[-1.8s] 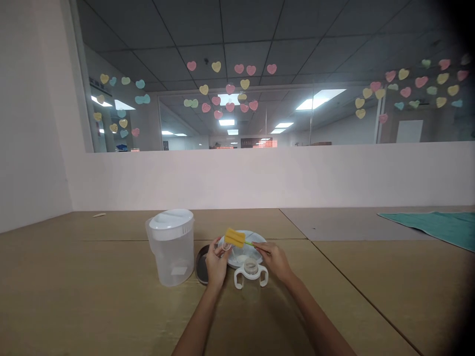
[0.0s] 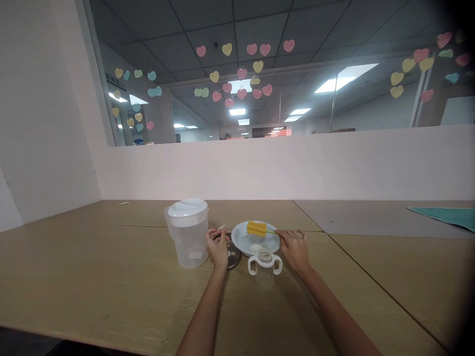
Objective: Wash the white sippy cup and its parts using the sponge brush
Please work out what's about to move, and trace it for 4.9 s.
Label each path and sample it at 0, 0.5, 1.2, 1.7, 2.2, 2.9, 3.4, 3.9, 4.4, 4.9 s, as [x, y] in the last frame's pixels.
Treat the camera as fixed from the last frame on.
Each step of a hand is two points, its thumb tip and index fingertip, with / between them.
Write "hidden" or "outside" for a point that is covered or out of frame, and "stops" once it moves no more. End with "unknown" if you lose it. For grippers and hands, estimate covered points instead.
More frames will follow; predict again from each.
yellow sponge brush with green handle: [265, 230] [269, 232] [273, 227] [274, 227] [270, 231] [263, 235] [275, 226] stops
clear spout with weighted straw: [221, 230] [222, 242] [223, 259] stops
clear dome cap: [255, 240] [255, 240] [257, 237] [258, 234] [248, 231] [245, 234] [227, 237] [227, 242] [224, 245] [224, 245]
left hand: [225, 228]/[217, 230] [231, 243]/[232, 241] [250, 236]/[252, 230] [258, 241]/[259, 229] [246, 236]/[247, 223] [251, 233]/[247, 223] [228, 239]/[227, 226] [226, 247]/[226, 235] [255, 240]/[260, 234] [264, 244]/[260, 245]
right hand: [284, 236]/[275, 233] [286, 238]/[278, 234] [289, 235]/[281, 230] [291, 236]/[282, 231] [288, 238]/[279, 235] [283, 241]/[272, 235] [292, 234]/[285, 229] stops

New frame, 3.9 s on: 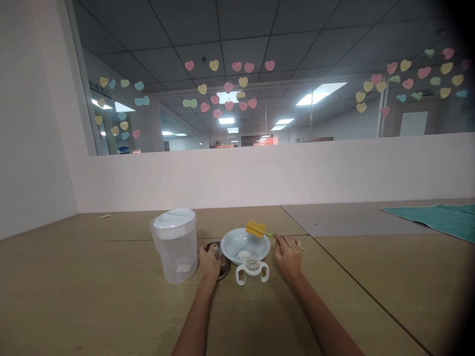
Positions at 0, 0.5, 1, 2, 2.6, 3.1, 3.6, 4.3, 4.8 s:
left hand: [216, 258]/[216, 245] [244, 248]/[249, 242] [254, 252]/[249, 253] [242, 242]/[243, 239] [219, 252]/[221, 249] [221, 258]/[222, 257] [222, 262]/[222, 259] [222, 261]/[222, 256] [220, 249]/[223, 239]

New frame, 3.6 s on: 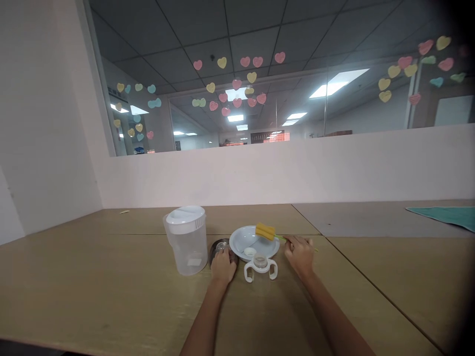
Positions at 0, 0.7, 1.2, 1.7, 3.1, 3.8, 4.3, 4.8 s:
yellow sponge brush with green handle: [273, 234] [273, 234] [275, 234] [277, 237] [277, 236] [281, 238] stops
white screw ring: [250, 252] [250, 252] [250, 252] [254, 253] [230, 228] [224, 252] [223, 253] [226, 261]
left hand: [231, 258]/[231, 255] [231, 257]/[231, 252] [228, 244]/[232, 235] [257, 254]/[260, 255] [233, 234]/[240, 230] [224, 253]/[228, 248] [227, 251]/[224, 250] [230, 259]/[225, 257]
right hand: [290, 241]/[283, 238] [290, 241]/[283, 238] [292, 240]/[284, 237] [293, 244]/[287, 241] [290, 244]/[286, 240] [293, 247]/[290, 242] [295, 247]/[291, 243] [298, 245]/[294, 242]

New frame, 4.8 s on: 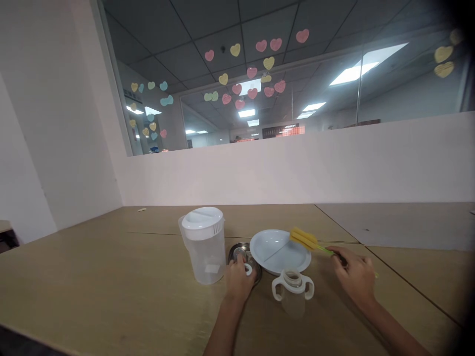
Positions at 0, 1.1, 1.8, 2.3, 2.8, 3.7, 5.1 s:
yellow sponge brush with green handle: [315, 245] [314, 248] [313, 250] [312, 249] [311, 250] stops
white screw ring: [247, 269] [248, 271] [248, 266] [249, 260] stops
left hand: [251, 266]/[245, 263] [249, 273]/[250, 268] [248, 265]/[252, 260] [250, 261]/[249, 253] [253, 263]/[254, 261] [250, 264]/[256, 256] [251, 263]/[254, 259]

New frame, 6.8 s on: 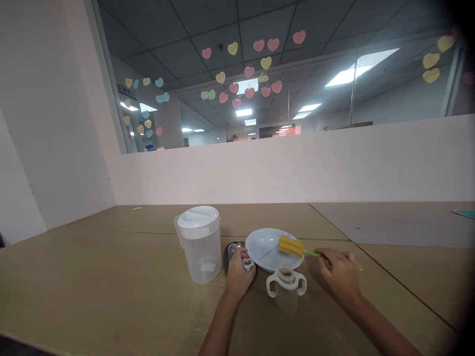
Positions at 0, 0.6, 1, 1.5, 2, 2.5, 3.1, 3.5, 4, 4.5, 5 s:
yellow sponge brush with green handle: [302, 250] [302, 251] [302, 251] [302, 250] [302, 249] [304, 247] [320, 254] [312, 260] [305, 261] [297, 267] [304, 267]
clear sippy cup with white handles: [286, 288] [286, 288] [286, 288] [286, 288] [298, 288] [306, 297] [269, 258] [269, 260] [267, 262] [284, 271] [289, 271]
left hand: [251, 267]/[249, 252] [251, 270]/[251, 255] [250, 270]/[251, 256] [250, 264]/[248, 248] [301, 298]/[293, 267] [311, 323]/[298, 289] [271, 269]/[264, 247] [270, 270]/[269, 252] [262, 268]/[271, 257] [278, 278]/[284, 262] [294, 284]/[310, 281]
right hand: [322, 255]/[316, 254] [322, 255]/[316, 254] [323, 256]/[316, 254] [324, 255]/[316, 254] [323, 253]/[316, 253] [325, 254]/[317, 252] [326, 249]/[328, 262] [318, 252]/[326, 264] [312, 255]/[320, 264] [306, 257]/[316, 272] [314, 253]/[321, 269]

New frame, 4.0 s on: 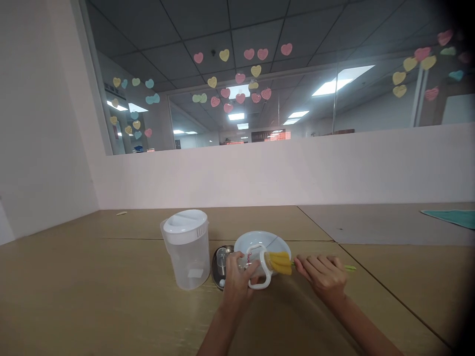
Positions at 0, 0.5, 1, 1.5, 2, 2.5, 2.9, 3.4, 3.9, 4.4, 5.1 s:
yellow sponge brush with green handle: [290, 264] [283, 270] [289, 270] [318, 244] [312, 254] [307, 257] stops
clear sippy cup with white handles: [255, 266] [271, 274] [276, 275] [248, 244] [275, 280] [287, 295] [278, 289] stops
clear spout with weighted straw: [223, 280] [223, 280] [223, 280] [223, 280] [223, 280] [223, 280] [223, 280] [226, 265] [229, 252] [232, 239] [261, 261]
left hand: [250, 272]/[258, 261] [266, 282]/[271, 266] [280, 288]/[294, 284] [244, 250]/[265, 245] [281, 293]/[265, 263] [290, 310]/[276, 270] [259, 276]/[256, 260] [237, 262]/[236, 263] [234, 258]/[232, 265] [235, 249]/[240, 243] [259, 259]/[262, 259]
right hand: [297, 257]/[305, 267] [291, 260]/[300, 274] [299, 256]/[306, 271] [331, 243]/[333, 248] [323, 261]/[319, 260] [317, 265]/[316, 267] [314, 261]/[310, 267] [316, 265]/[312, 268] [292, 241]/[288, 243] [276, 241]/[275, 242] [274, 245]/[270, 248]

